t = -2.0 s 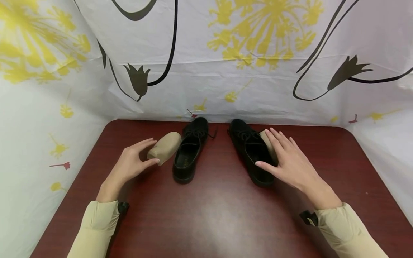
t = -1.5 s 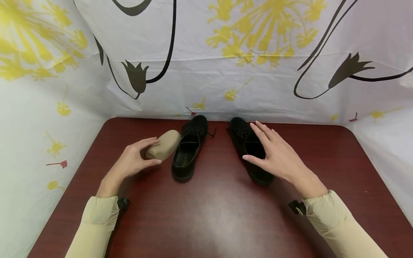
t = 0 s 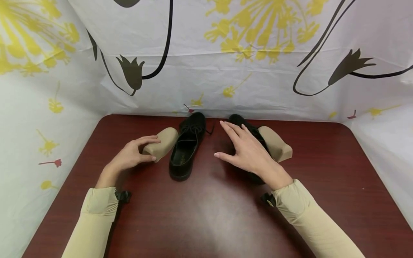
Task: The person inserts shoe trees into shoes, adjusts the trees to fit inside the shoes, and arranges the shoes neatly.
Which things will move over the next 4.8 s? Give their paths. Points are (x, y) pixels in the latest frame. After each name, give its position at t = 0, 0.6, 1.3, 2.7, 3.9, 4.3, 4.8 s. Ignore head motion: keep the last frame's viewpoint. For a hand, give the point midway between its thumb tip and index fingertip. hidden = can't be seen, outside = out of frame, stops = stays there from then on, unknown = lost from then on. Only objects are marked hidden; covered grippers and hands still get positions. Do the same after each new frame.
right hand: (221, 138) (215, 140) (208, 142) (200, 138) (200, 134) stops

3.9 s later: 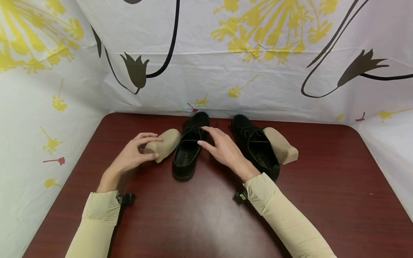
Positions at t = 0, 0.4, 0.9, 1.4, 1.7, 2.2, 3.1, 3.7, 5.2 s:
beige shoe tree: (164, 144) (164, 144) (159, 144) (159, 145) (158, 146) (160, 148) (164, 149) (169, 154) (176, 159)
left hand: (164, 148) (164, 147) (159, 147) (160, 149) (159, 150) (161, 151) (166, 151) (171, 157) (176, 160)

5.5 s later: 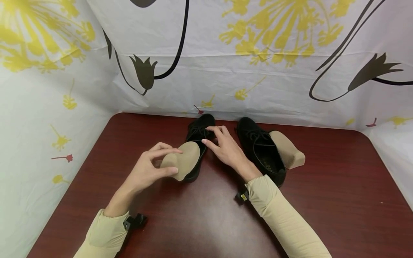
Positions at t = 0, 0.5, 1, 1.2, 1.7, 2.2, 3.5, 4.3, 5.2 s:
beige shoe tree: (183, 160) (187, 159) (189, 159) (190, 158) (191, 156) (192, 154) (192, 150) stops
left hand: (183, 161) (188, 159) (189, 158) (188, 157) (188, 154) (188, 152) (189, 148) stops

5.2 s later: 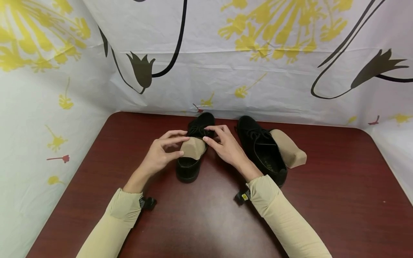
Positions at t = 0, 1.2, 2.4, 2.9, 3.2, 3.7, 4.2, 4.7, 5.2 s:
left hand: (190, 146) (193, 142) (194, 139) (193, 141) (192, 141) (193, 137) (198, 139) stops
right hand: (208, 133) (208, 133) (208, 133) (208, 134) (210, 133) (213, 137) (217, 140) (216, 140) (212, 142)

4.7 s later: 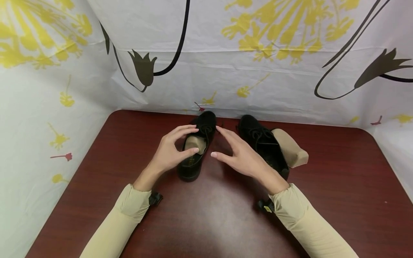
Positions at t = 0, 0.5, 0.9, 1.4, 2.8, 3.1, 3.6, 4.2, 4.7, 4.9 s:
beige shoe tree: (196, 145) (196, 145) (196, 145) (196, 145) (196, 145) (196, 145) (192, 143) (181, 143) (174, 143) (168, 144)
black lace-up shoe: (197, 145) (197, 145) (197, 145) (197, 145) (197, 145) (197, 144) (194, 143) (183, 143) (175, 143) (170, 144)
left hand: (202, 140) (200, 139) (200, 139) (200, 139) (194, 140) (193, 139) (189, 139) (178, 140) (169, 140) (164, 140)
right hand: (218, 139) (213, 141) (211, 141) (209, 143) (207, 139) (207, 139) (204, 138) (193, 137) (185, 137) (179, 138)

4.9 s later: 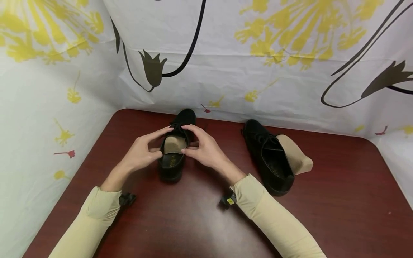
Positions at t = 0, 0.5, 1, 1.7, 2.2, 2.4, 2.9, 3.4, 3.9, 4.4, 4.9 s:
beige shoe tree: (174, 145) (170, 144) (163, 146) (154, 146) (149, 143) (148, 143) (145, 141) (142, 140) stops
black lace-up shoe: (176, 145) (172, 144) (165, 146) (157, 145) (153, 143) (151, 142) (150, 141) (146, 141) stops
left hand: (170, 141) (164, 141) (157, 143) (146, 142) (141, 140) (140, 139) (138, 137) (136, 136) (136, 135) (136, 134) (140, 130)
right hand: (185, 139) (180, 138) (173, 140) (163, 139) (158, 137) (156, 137) (154, 136) (151, 135) (150, 135) (150, 135) (155, 137)

